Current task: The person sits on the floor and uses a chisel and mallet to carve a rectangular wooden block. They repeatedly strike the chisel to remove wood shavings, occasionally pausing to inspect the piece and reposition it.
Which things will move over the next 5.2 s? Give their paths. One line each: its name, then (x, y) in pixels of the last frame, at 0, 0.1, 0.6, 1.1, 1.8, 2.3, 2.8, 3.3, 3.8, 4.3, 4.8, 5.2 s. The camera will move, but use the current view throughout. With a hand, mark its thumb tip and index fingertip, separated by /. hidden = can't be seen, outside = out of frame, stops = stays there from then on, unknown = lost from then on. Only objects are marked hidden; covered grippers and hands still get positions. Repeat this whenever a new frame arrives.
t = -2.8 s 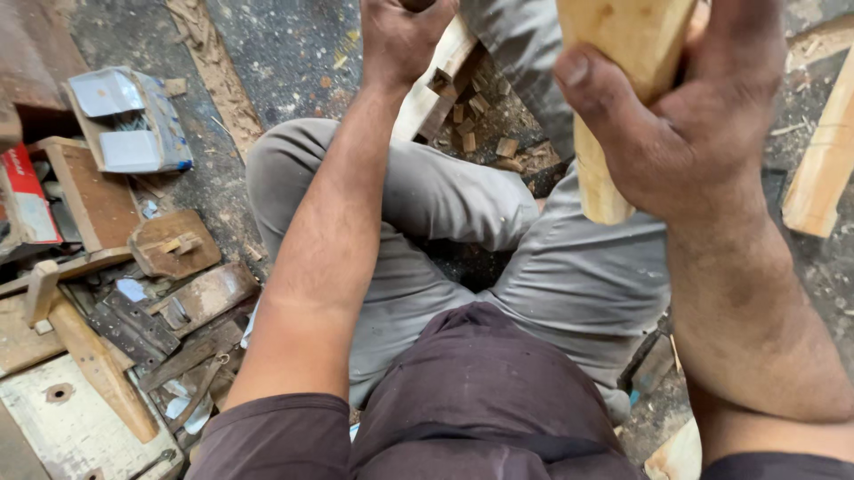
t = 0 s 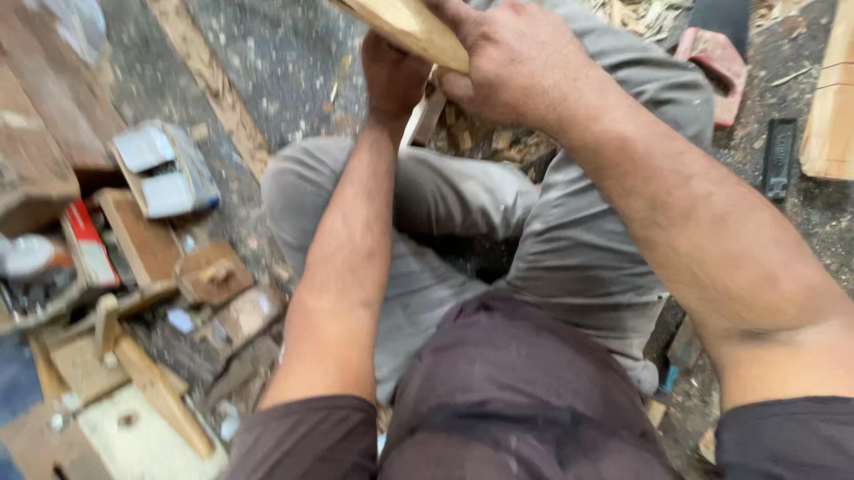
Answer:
pale wooden bat-shaped mallet: (407, 27) (437, 16) (524, 75) (542, 89) (446, 46) (408, 20) (421, 33) (489, 56) (507, 67) (424, 38) (381, 16) (426, 6)
wooden-handled chisel: hidden (401, 43) (376, 43) (390, 55) hidden hidden hidden (363, 48) (366, 64) hidden hidden hidden
left hand: (435, 34)/(429, 24) (431, 39)/(418, 21) (405, 28)/(394, 29) (423, 43)/(411, 40) (432, 49)/(413, 29) (414, 52)/(408, 41) (409, 45)/(408, 25) (362, 25)/(349, 22) (375, 37)/(365, 37) (391, 51)/(373, 28) (403, 71)/(386, 48) (400, 49)/(384, 31)
right hand: (426, 70)/outside (472, 69)/outside (515, 114)/(560, 28) (524, 121)/(562, 53) (460, 94)/outside (455, 106)/(447, 2) (479, 131)/(470, 25) (488, 119)/(537, 27) (493, 121)/(560, 43) (463, 126)/(466, 29) (461, 124)/(444, 8) (466, 102)/outside

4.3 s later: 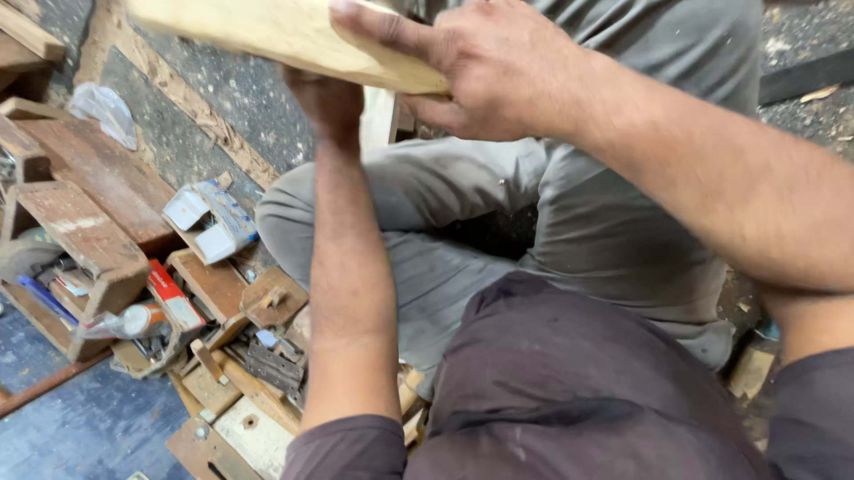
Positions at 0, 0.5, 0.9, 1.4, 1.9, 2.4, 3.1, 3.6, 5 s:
pale wooden bat-shaped mallet: (314, 37) (228, 53) (285, 9) (284, 14) (447, 39) (445, 67) (605, 22) (634, 46) outside
wooden-handled chisel: hidden hidden hidden hidden (305, 68) (413, 167) (541, 23) (573, 28) outside
notched wooden block: (380, 113) (380, 113) (380, 113) (380, 113) (380, 113) (370, 79) (362, 51) (387, 37) hidden
left hand: (338, 29)/(310, 11) (357, 48)/(331, 29) (341, 27)/(316, 14) (347, 40)/(331, 26) (266, 23)/(271, 41) (304, 175)/(317, 75) (362, 118)/(335, 76) (376, 110)/(352, 106) outside
right hand: (408, 112)/(350, 10) (388, 123)/(285, 15) (391, 91)/outside (394, 98)/outside (496, 145)/(505, 6) (498, 214)/(482, 115) (586, 124)/(544, 103) (610, 128)/(565, 109) (505, 5)/outside

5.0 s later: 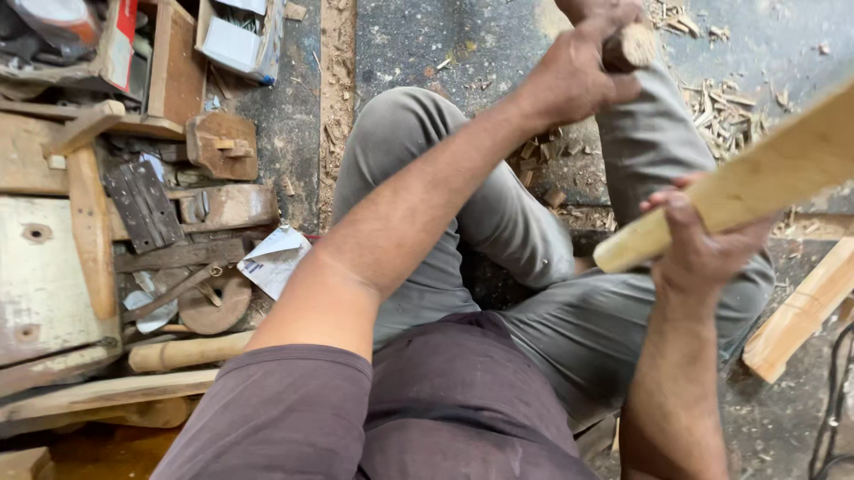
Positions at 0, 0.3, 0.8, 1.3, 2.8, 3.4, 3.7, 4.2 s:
pale wooden bat-shaped mallet: (747, 180) (799, 245) (778, 118) outside (692, 180) (646, 194) (666, 191) (749, 145)
wooden-handled chisel: (627, 51) (596, 69) (584, 65) (601, 70) (578, 21) (529, 73) (520, 82) (508, 55)
left hand: (629, 81)/(634, 30) (616, 86)/(622, 57) (599, 88)/(601, 65) (605, 91)/(614, 60) (593, 53)/(589, 26) (554, 82)/(548, 65) (546, 92)/(541, 85) (550, 66)/(536, 77)
right hand: (676, 192)/(734, 168) (762, 241)/(818, 208) (674, 153)/(845, 79) (764, 234)/outside (621, 239)/(700, 201) (591, 265)/(651, 225) (597, 258)/(677, 212) (634, 215)/(771, 149)

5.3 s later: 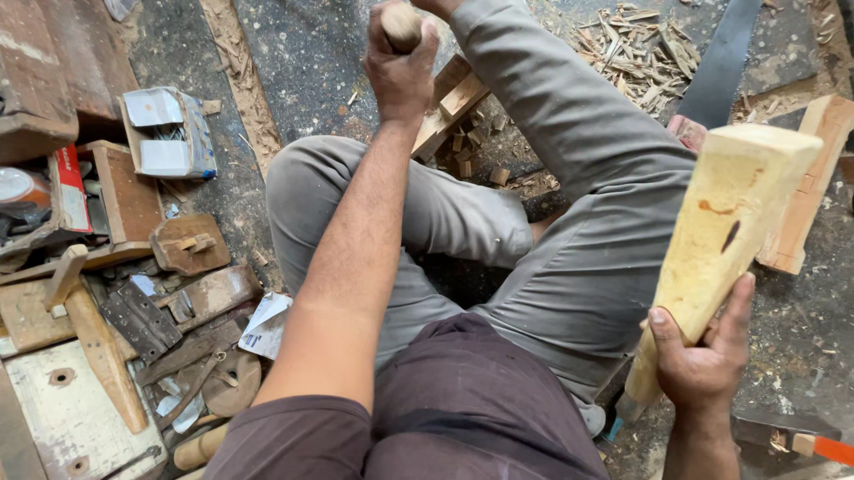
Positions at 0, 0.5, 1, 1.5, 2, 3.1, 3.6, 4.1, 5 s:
pale wooden bat-shaped mallet: (707, 247) (715, 325) (630, 322) (689, 328) stops
wooden-handled chisel: (403, 32) (388, 42) (429, 211) (648, 270) (693, 244) hidden hidden (707, 229) (707, 229)
notched wooden block: (448, 112) (448, 112) (448, 112) (448, 112) (450, 75) (342, 25) (341, 33) (339, 24) (343, 23)
rectangular wooden block with saw cuts: (809, 184) (809, 184) (809, 184) (809, 184) (809, 184) (809, 184) (809, 184) (796, 194) (491, 112)
left hand: (430, 20)/(413, 14) (405, 13)/(385, 4) (440, 179)/(417, 147) (617, 290)/(642, 223) (429, 117)/(418, 98) (354, 35)/(344, 34) (326, 77)/(318, 49) (333, 48)/(326, 11) (448, 140)/(470, 59)
right hand: (662, 315)/(748, 276) (668, 349)/(743, 348) (610, 344)/(651, 332) (594, 269)/(632, 249) (666, 257)/(715, 250) (605, 196)/(627, 174) (726, 226)/(752, 215) (746, 235)/(778, 247) (515, 141)/(507, 95)

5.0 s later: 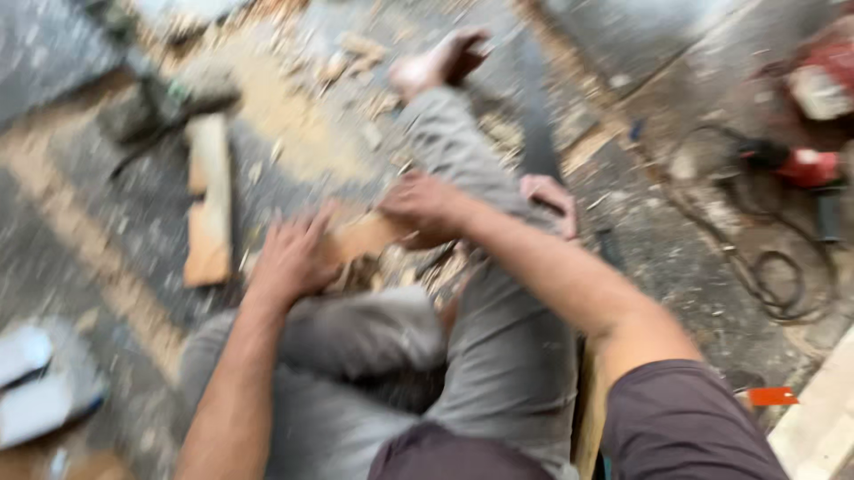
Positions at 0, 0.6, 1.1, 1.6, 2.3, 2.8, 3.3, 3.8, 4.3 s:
pale wooden bat-shaped mallet: (590, 413) (590, 413) (590, 413) (590, 413) (590, 413) (590, 413) (590, 413) (590, 413) (592, 392)
rectangular wooden block with saw cuts: (367, 233) (339, 197) (336, 194) (333, 195) (325, 205) (321, 213) (324, 210) (325, 218) (322, 253)
left hand: (341, 266)/(331, 200) (338, 238)/(302, 222) (340, 237)/(291, 216) (361, 250)/(302, 191) (356, 257)/(301, 197) (328, 245)/(293, 205) (324, 242)/(291, 200) (320, 249)/(299, 204) (394, 287)/(387, 278)
right hand: (399, 245)/(377, 212) (388, 227)/(384, 193) (332, 305)/(351, 311) (341, 302)/(361, 313) (350, 292)/(365, 304) (350, 296)/(368, 301) (348, 302)/(362, 303) (453, 299)/(453, 263) (592, 321)/(603, 301)

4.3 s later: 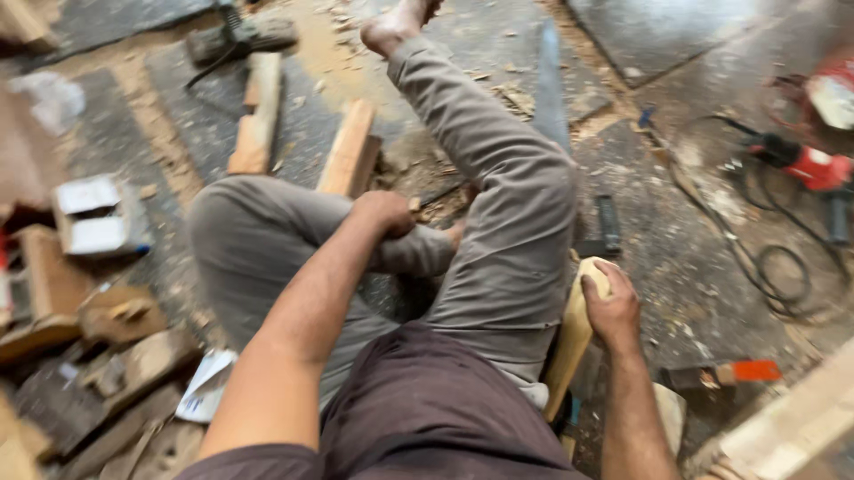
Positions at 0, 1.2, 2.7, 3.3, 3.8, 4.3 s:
pale wooden bat-shaped mallet: (574, 333) (577, 345) (629, 275) (469, 68) (449, 103) hidden
wooden-handled chisel: hidden (601, 229) (330, 141) (351, 116) (359, 139) (347, 154)
left hand: (404, 225)/(400, 220) (394, 174)/(401, 165) (331, 107)/(329, 129) (366, 106)/(356, 110) (376, 138)/(364, 134) (367, 150)/(363, 149)
right hand: (585, 276)/(599, 260) (593, 219)/(608, 208) (600, 308)/(630, 289) (411, 69)/(431, 56) (407, 132)/(424, 112) unknown

